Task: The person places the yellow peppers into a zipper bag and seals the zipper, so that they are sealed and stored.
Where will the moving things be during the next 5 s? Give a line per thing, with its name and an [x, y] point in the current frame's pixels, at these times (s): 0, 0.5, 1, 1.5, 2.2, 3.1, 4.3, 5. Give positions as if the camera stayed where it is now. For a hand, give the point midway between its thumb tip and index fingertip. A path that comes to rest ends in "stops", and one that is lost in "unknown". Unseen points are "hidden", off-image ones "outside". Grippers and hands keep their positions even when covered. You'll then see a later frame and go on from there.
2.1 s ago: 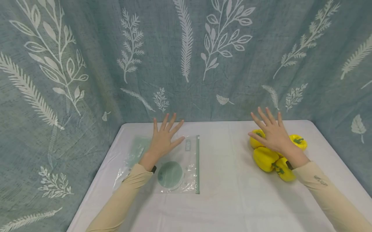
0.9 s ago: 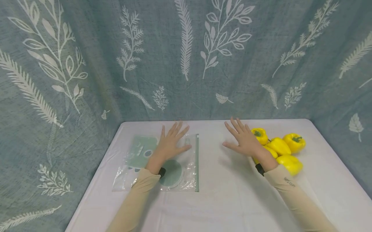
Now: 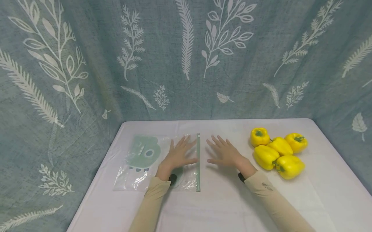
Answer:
left hand: [190, 148] [191, 154] [192, 156] [192, 157] [191, 156] [188, 149] stops
right hand: [200, 149] [196, 158] [193, 160] [191, 162] [191, 163] [190, 162] [191, 162] [197, 155]

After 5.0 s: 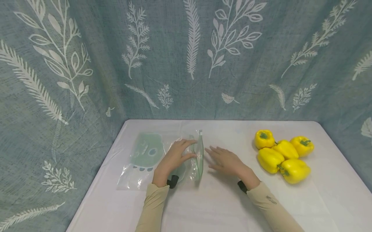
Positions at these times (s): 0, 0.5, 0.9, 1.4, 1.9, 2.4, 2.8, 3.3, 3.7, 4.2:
right hand: [199, 156] [211, 150] [220, 150] [231, 150] [246, 152] [263, 155] [275, 159] [277, 164] [281, 166] [286, 167]

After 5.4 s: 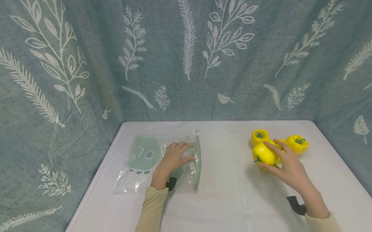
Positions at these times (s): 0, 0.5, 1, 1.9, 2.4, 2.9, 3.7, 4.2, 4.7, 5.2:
yellow bell pepper: [267, 153] [250, 149] [236, 145] [218, 147] [212, 149] [205, 152] stops
right hand: [253, 152] [238, 148] [224, 145] [207, 149] [201, 151] [194, 154] [192, 153] [197, 153] stops

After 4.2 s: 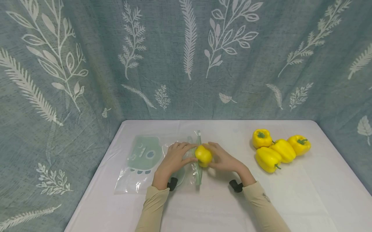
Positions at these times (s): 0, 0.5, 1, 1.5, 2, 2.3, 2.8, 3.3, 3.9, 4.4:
yellow bell pepper: [203, 155] [203, 154] [202, 152] [201, 152] [199, 152] [198, 152] [196, 152] [195, 153] [193, 153] [192, 153]

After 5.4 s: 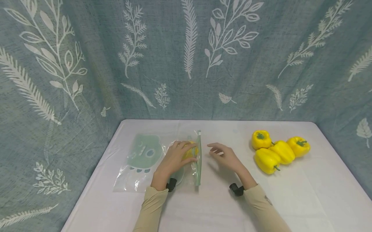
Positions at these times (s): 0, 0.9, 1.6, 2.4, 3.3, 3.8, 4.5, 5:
right hand: [201, 148] [222, 146] [243, 139] [267, 134] [281, 136] [286, 140] stops

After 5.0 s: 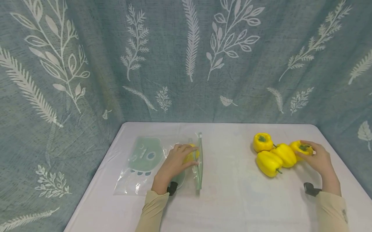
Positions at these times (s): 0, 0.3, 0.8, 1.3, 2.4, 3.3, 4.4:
yellow bell pepper: [302, 150] [304, 150] [307, 144] [304, 137] [272, 135] [250, 138] [224, 149]
right hand: [288, 144] [292, 144] [297, 138] [296, 134] [265, 132] [241, 136] [215, 146]

